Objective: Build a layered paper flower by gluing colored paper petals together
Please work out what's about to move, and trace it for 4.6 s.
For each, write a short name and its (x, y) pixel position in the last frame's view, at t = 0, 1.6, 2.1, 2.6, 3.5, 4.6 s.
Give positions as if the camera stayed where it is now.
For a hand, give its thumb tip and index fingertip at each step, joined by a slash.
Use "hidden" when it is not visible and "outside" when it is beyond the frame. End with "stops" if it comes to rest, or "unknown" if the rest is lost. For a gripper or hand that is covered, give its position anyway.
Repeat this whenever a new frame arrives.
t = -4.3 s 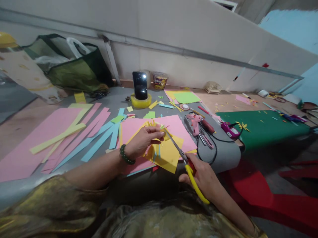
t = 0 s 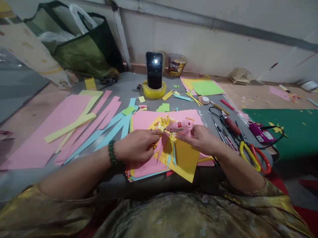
pink hot glue gun: (181, 127) (185, 131) (220, 126) (230, 123) (219, 125) (219, 125)
right hand: (173, 134)/(182, 140) (177, 137)/(187, 142) (207, 134)/(199, 127) (220, 124)/(222, 135) (159, 124)/(163, 125) (173, 128)/(164, 128)

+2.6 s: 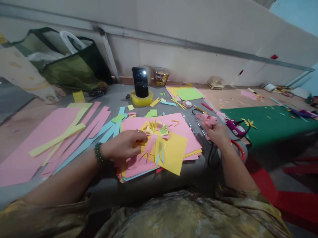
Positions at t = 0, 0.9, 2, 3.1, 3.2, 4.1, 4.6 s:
pink hot glue gun: (208, 121) (200, 124) stops
right hand: (200, 122)/(204, 132) (146, 127)/(149, 127) (160, 130)/(153, 132) (159, 133)/(151, 137) (158, 133)/(151, 137) (157, 134)/(152, 139) (159, 132)/(152, 136)

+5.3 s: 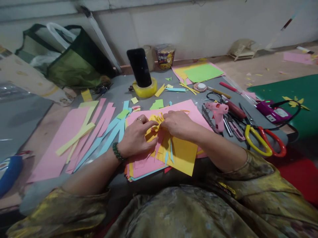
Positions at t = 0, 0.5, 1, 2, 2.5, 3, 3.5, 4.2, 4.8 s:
left hand: (156, 135)/(157, 128) (158, 137)/(158, 130) (158, 135)/(156, 125) (157, 135)/(157, 126) (158, 135)/(158, 118) (137, 121)/(131, 103) (133, 113)/(130, 104) (150, 122)/(145, 108) (131, 117)/(131, 105)
right hand: (166, 124)/(164, 128) (167, 126)/(162, 128) (167, 126)/(161, 129) (167, 125)/(160, 129) (162, 114)/(164, 112) (177, 81)/(180, 90) (184, 75)/(185, 101) (162, 121)/(157, 110) (170, 126)/(162, 132)

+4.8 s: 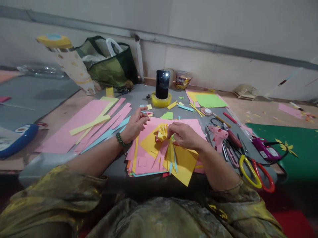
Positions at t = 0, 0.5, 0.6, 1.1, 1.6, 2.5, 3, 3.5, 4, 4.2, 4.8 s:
small green paper piece: (167, 116) (167, 116) (167, 116) (167, 116) (167, 116) (169, 115) (170, 103) (166, 117) (160, 125) (161, 127) (162, 129)
left hand: (148, 120)/(148, 110) (150, 123)/(152, 113) (150, 124)/(152, 113) (151, 118)/(150, 112) (147, 115)/(147, 110) (147, 116)/(147, 112) (149, 113)/(148, 112) (152, 112)/(153, 118) (160, 130)/(161, 128) (160, 129)/(164, 127) (163, 131)/(162, 134)
right hand: (176, 136)/(169, 139) (171, 138)/(164, 140) (173, 135)/(167, 137) (191, 104)/(194, 110) (177, 111)/(177, 108) (164, 112)/(167, 111) (170, 103)/(172, 103) (169, 118)/(176, 117) (163, 127)/(162, 124) (166, 127)/(163, 126) (167, 129)/(158, 129)

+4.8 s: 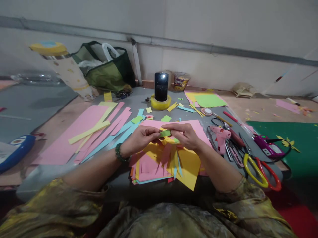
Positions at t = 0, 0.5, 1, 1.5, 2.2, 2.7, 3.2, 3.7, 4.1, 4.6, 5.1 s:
left hand: (166, 135)/(165, 137) (167, 136)/(167, 138) (169, 136)/(166, 141) (165, 137)/(164, 143) (166, 132)/(162, 141) (166, 135)/(164, 141) (166, 134)/(162, 138) (165, 133)/(162, 138) (166, 134)/(165, 122) (161, 131)/(163, 130) (164, 130)/(161, 132)
right hand: (170, 132)/(160, 132) (164, 131)/(163, 135) (163, 133)/(163, 136) (161, 137)/(162, 139) (163, 133)/(168, 134) (162, 134)/(166, 137) (169, 133)/(171, 135) (165, 130)/(170, 133) (166, 126)/(170, 130) (165, 125)/(167, 133) (164, 132)/(163, 128)

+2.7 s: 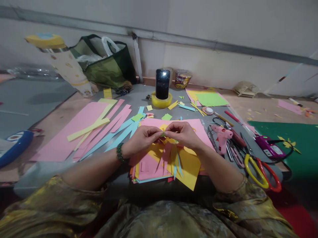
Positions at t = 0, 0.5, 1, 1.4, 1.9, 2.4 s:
small green paper piece: (163, 134) (166, 132) (165, 132) (166, 127) (166, 129) (164, 127)
left hand: (167, 134)/(165, 140) (167, 133)/(163, 137) (166, 131)/(162, 136) (167, 133)/(166, 121) (162, 130)/(164, 129) (165, 128)/(162, 130)
right hand: (163, 133)/(166, 135) (170, 131)/(172, 133) (166, 129)/(171, 132) (168, 125)/(171, 128) (167, 124)/(168, 132) (165, 131)/(164, 127)

